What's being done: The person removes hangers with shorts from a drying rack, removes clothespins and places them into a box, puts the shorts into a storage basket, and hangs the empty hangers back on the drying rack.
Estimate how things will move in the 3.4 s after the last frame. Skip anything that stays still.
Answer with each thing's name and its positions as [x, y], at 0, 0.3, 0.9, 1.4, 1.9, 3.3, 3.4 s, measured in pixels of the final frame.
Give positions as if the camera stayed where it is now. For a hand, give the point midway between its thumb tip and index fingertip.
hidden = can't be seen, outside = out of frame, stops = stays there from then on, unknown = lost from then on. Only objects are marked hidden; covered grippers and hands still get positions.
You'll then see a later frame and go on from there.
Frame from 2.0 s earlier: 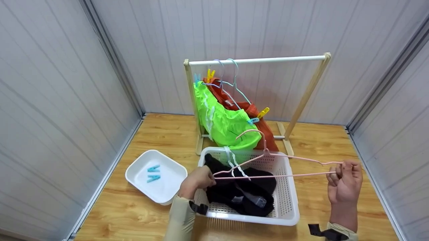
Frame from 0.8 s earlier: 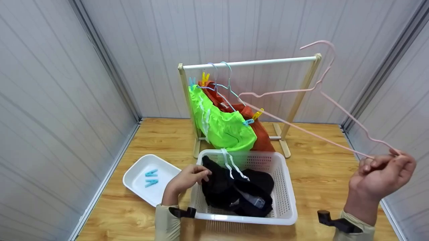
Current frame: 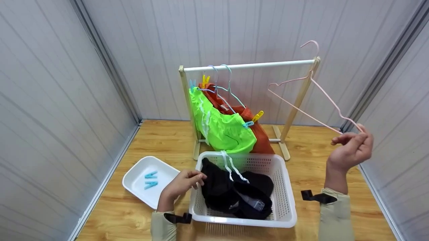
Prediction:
pink wire hanger: [308, 92] [301, 101] [297, 106] [291, 105] stops
left hand: [201, 177] [200, 177] [201, 178] [199, 178] [203, 175] [186, 97] [186, 96]
right hand: [358, 128] [342, 133] [322, 144] [312, 151] [275, 152] [244, 123] [243, 123]

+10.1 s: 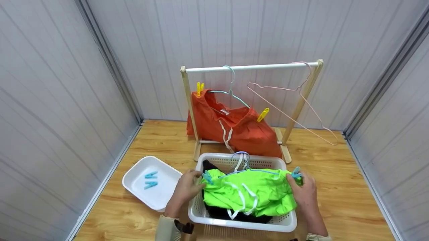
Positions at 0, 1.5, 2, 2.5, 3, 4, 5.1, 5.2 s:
neon green shorts: [249, 191] [248, 192] [249, 191] [248, 191] [248, 192] [253, 192] [272, 178] [268, 179]
lavender-blue wire hanger: [248, 173] [248, 173] [249, 173] [248, 173] [248, 173] [241, 178] [239, 161] [237, 161]
light blue clothespin: [207, 177] [198, 173] [164, 172] [154, 175] [157, 183] stops
light blue clothespin: [296, 173] [296, 173] [296, 173] [296, 174] [296, 173] [293, 174] [264, 136] [256, 138]
left hand: [204, 178] [189, 169] [155, 170] [146, 169] [155, 172] [183, 173] [206, 160] [214, 158]
right hand: [288, 174] [288, 173] [288, 174] [288, 174] [290, 176] [304, 176] [288, 133] [280, 134]

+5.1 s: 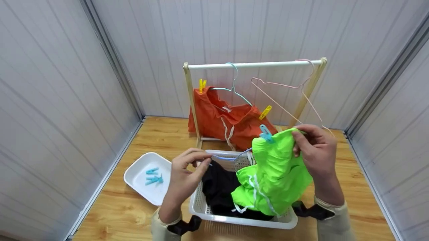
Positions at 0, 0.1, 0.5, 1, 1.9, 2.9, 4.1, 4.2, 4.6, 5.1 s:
neon green shorts: [273, 175] [270, 176] [259, 179] [258, 179] [255, 178] [259, 179] [262, 181] [263, 181] [261, 172] [254, 164]
lavender-blue wire hanger: [241, 158] [239, 158] [227, 176] [225, 175] [224, 173] [227, 172] [230, 171] [231, 169] [232, 147] [237, 133]
light blue clothespin: [266, 133] [258, 135] [237, 146] [237, 147] [228, 147] [160, 157] [149, 177] stops
left hand: [208, 156] [216, 155] [229, 144] [229, 147] [218, 142] [152, 154] [151, 165] [155, 165] [179, 172] [200, 162]
right hand: [291, 130] [282, 131] [256, 138] [253, 140] [253, 141] [266, 141] [271, 139] [273, 139] [299, 128] [317, 121]

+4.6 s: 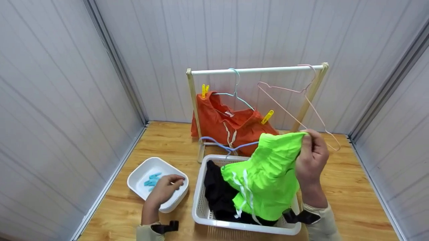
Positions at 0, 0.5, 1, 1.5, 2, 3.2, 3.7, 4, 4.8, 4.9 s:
neon green shorts: [263, 177] [256, 169] [252, 170] [247, 178] [248, 186] [245, 194] [246, 194] stops
lavender-blue wire hanger: [235, 151] [239, 137] [236, 140] [231, 153] [232, 164] [238, 173] stops
left hand: [182, 177] [203, 167] [201, 162] [211, 161] [217, 168] [223, 176] [224, 176] [223, 176] [225, 173] [225, 173]
right hand: [301, 132] [319, 125] [315, 130] [295, 147] [286, 155] [272, 172] [281, 174] [284, 176] stops

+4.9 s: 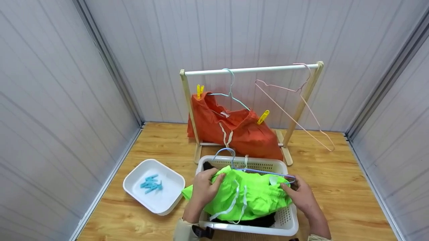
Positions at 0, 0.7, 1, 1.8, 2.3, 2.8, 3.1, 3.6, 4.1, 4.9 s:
lavender-blue wire hanger: [237, 173] [240, 175] [242, 176] [249, 177] [255, 178] [258, 179] [259, 181] [268, 177] [276, 167] [293, 135]
left hand: [221, 174] [223, 174] [224, 175] [224, 171] [212, 175] [205, 180] [205, 182] [202, 180] [202, 186] [203, 187]
right hand: [281, 178] [284, 180] [279, 181] [296, 180] [304, 179] [307, 179] [309, 180] [320, 180] [327, 180] [353, 166]

